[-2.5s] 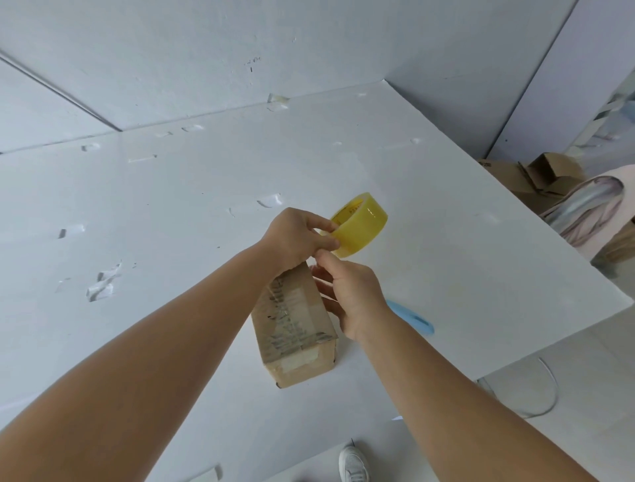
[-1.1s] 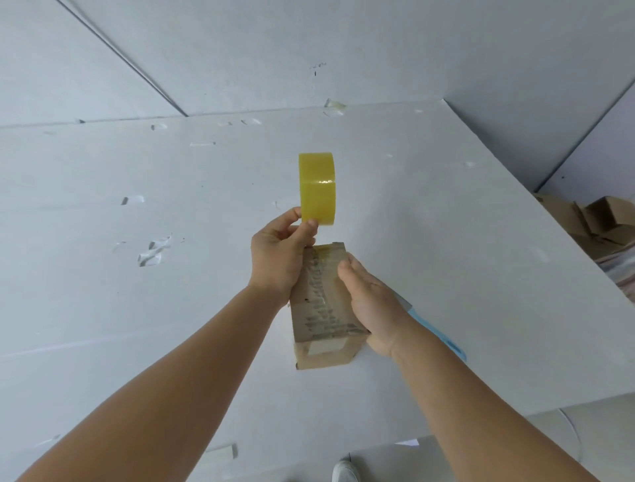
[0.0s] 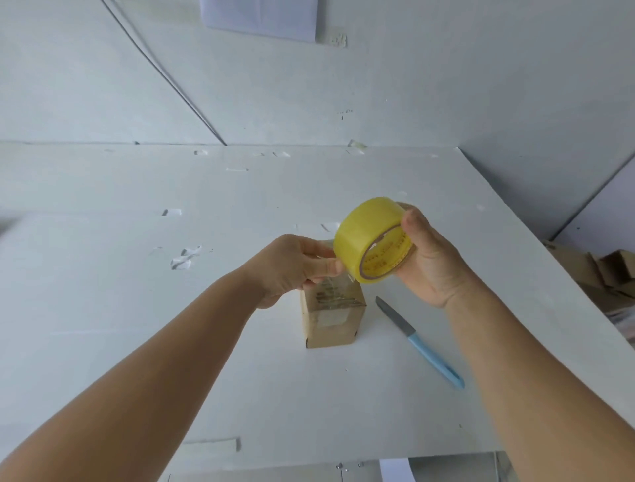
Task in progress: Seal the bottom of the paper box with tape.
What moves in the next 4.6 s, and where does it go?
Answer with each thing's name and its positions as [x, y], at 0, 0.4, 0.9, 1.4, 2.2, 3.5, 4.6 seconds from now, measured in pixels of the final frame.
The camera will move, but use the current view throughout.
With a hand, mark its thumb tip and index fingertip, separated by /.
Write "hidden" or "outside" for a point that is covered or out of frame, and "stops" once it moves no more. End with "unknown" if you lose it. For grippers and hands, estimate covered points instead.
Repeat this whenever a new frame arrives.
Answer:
narrow cardboard box with printed bottom: [332, 301] [332, 301] [332, 301] [332, 301] [332, 301] [332, 301] [333, 284]
yellow tape roll: [374, 240] [376, 249] [391, 265] [399, 281] [389, 291] [389, 295] [396, 305]
left hand: [343, 269]/[344, 261] [338, 277]/[331, 280] [299, 285]/[294, 289] [298, 291]/[293, 296] [296, 299]/[294, 301] [330, 315]/[348, 255] [371, 306]/[371, 266]
right hand: [400, 211]/[373, 209] [405, 230]/[384, 216] [389, 234]/[392, 241] [387, 260]/[390, 260] [380, 270]/[387, 275] [379, 272]/[382, 277] [387, 275]/[394, 288]

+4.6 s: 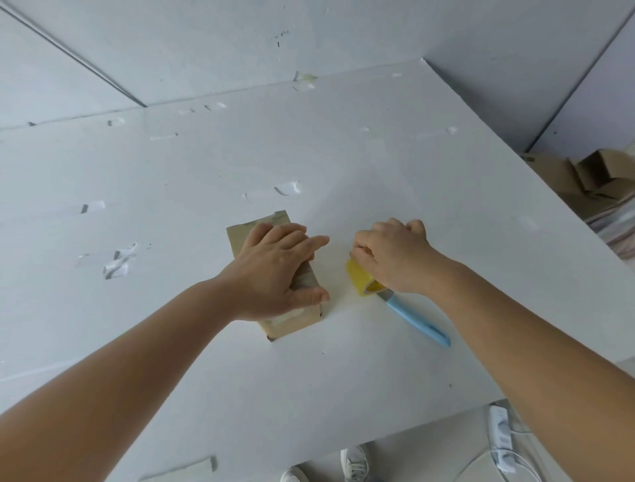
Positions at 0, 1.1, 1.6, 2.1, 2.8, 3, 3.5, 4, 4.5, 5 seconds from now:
narrow cardboard box with printed bottom: [278, 276] [290, 298] stops
yellow tape roll: [367, 273] [391, 234] [392, 244] [387, 246] [390, 225] [391, 223] [390, 223] [369, 176] [292, 190] [294, 192]
knife with blue handle: [403, 312] [403, 312] [391, 310] [417, 329] [399, 317] [395, 296] [409, 313] stops
left hand: [331, 291]/[330, 235] [361, 250]/[369, 246] [360, 252]/[370, 246] [361, 250]/[370, 246] [366, 243]/[372, 234] [368, 241]/[371, 232] [367, 245]/[367, 230] [355, 204]/[357, 198] [293, 227]/[294, 215] [296, 227]/[296, 213]
right hand: [352, 241]/[362, 254] [382, 247]/[418, 219] [392, 305]/[387, 294] [415, 326]/[401, 306] [403, 316]/[373, 289] [401, 306]/[375, 265] [334, 257]/[332, 265] [336, 260]/[338, 271] [331, 265]/[328, 276] [323, 277]/[315, 261]

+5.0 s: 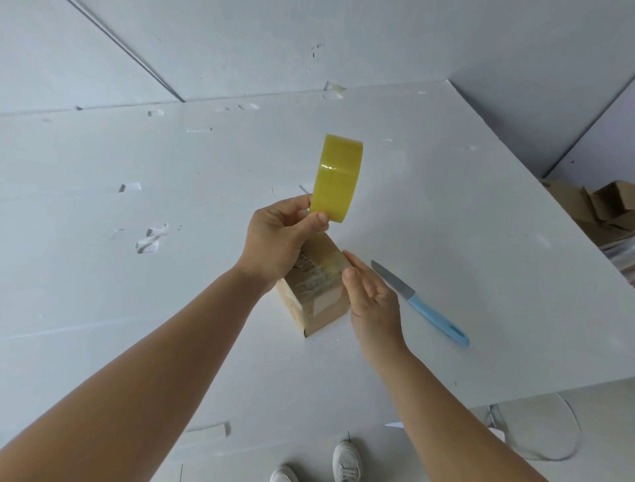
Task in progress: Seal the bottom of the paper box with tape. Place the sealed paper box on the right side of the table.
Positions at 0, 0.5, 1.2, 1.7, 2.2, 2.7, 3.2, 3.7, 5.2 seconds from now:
narrow cardboard box with printed bottom: [313, 281] [313, 281] [313, 281] [313, 281] [313, 263] [308, 264] [308, 260] [297, 194] [402, 131]
yellow tape roll: [337, 178] [345, 175] [396, 182] [426, 204] [479, 281] [470, 287] [470, 287] [470, 287] hidden
left hand: [328, 215]/[329, 203] [334, 210]/[338, 200] [371, 206]/[376, 206] [369, 261]/[358, 250] [321, 291]/[327, 255] [310, 289]/[297, 243] [292, 274]/[306, 255] [298, 222]/[282, 191] [376, 160]/[386, 154]
right hand: [346, 264]/[339, 250] [353, 232]/[367, 199] [378, 216]/[381, 216] [419, 219]/[422, 229] [442, 279]/[445, 266] [316, 291]/[332, 248] [334, 260]/[329, 235] [310, 213]/[330, 203] [414, 161]/[411, 156]

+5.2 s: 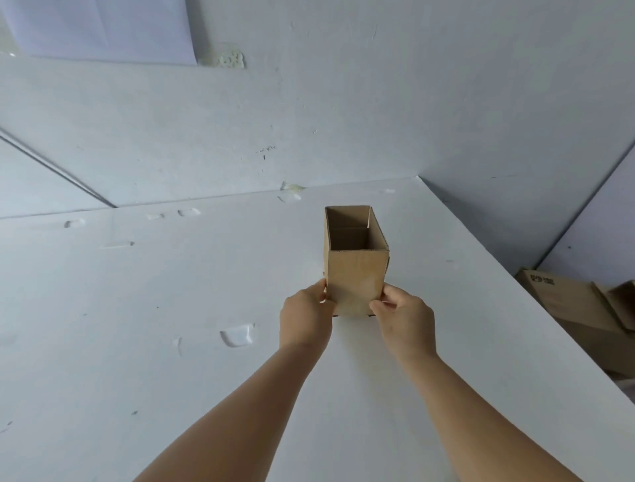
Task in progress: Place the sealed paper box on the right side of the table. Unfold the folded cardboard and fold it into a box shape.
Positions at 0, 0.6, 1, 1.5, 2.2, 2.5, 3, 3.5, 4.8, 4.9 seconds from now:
narrow cardboard box with printed bottom: [355, 261] [361, 246] stops
left hand: [323, 300]/[337, 289] [338, 286]/[336, 290] [317, 336]/[302, 292] [20, 436]/[11, 371] unknown
right hand: [376, 300]/[373, 289] [373, 289]/[373, 282] [326, 341]/[351, 301] [41, 442]/[92, 367] outside unknown

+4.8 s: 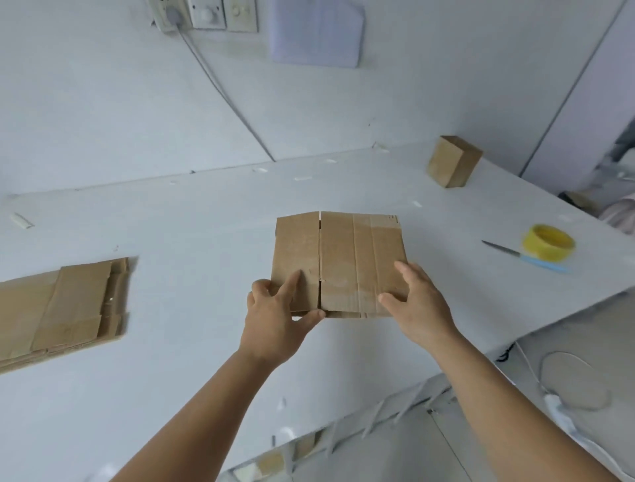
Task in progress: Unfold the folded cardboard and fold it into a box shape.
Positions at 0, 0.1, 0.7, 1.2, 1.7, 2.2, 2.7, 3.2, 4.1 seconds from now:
wide folding cardboard box: [339, 264] [369, 263] [476, 231] [484, 208] [505, 207] [515, 218] [513, 218] [510, 221] [537, 213]
left hand: [322, 308]/[298, 266] [357, 305]/[332, 263] [467, 253]/[444, 224] [460, 205]/[438, 198] [507, 201]/[482, 200] [494, 231]/[506, 224] [486, 218]/[470, 194] [476, 217]/[471, 190] [505, 221]/[495, 198]
right hand: [382, 290]/[398, 255] [418, 289]/[432, 256] [523, 249]/[533, 229] [521, 202]/[524, 197] [536, 184]/[528, 184] [528, 219]/[530, 206] [517, 210]/[517, 177] [506, 207]/[491, 190] [529, 238]/[527, 222]

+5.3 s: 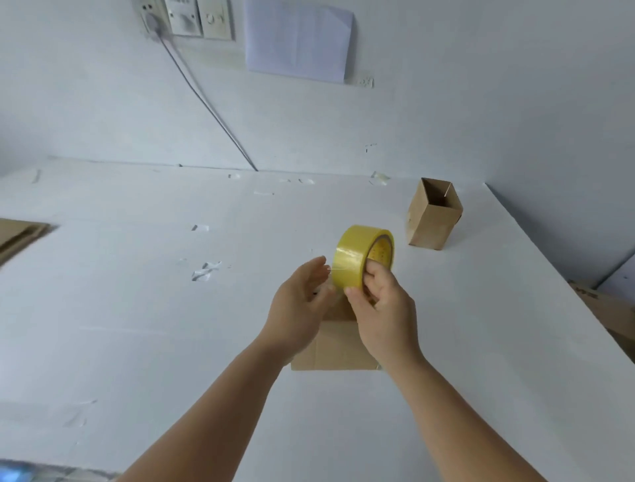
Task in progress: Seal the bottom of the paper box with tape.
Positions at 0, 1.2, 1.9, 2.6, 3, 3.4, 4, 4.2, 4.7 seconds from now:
yellow tape roll: [363, 257] [345, 258] [340, 254] [340, 258] [330, 259] [327, 262] stops
wide folding cardboard box: [335, 333] [335, 333] [335, 333] [335, 333] [335, 333] [335, 333] [335, 333] [335, 317] [340, 320]
left hand: [334, 285]/[325, 258] [314, 274]/[307, 283] [301, 266]/[304, 278] [285, 288]/[285, 294] [277, 288]/[281, 295] [283, 296]/[279, 294] [298, 302]/[302, 276] [336, 311]/[311, 272] [330, 311]/[315, 305]
right hand: [348, 286]/[351, 260] [359, 275]/[384, 249] [357, 261]/[361, 234] [358, 257]/[362, 234] [349, 257]/[351, 236] [347, 257]/[349, 231] [346, 258]/[349, 232] [347, 258]/[349, 234] [347, 257]/[349, 241]

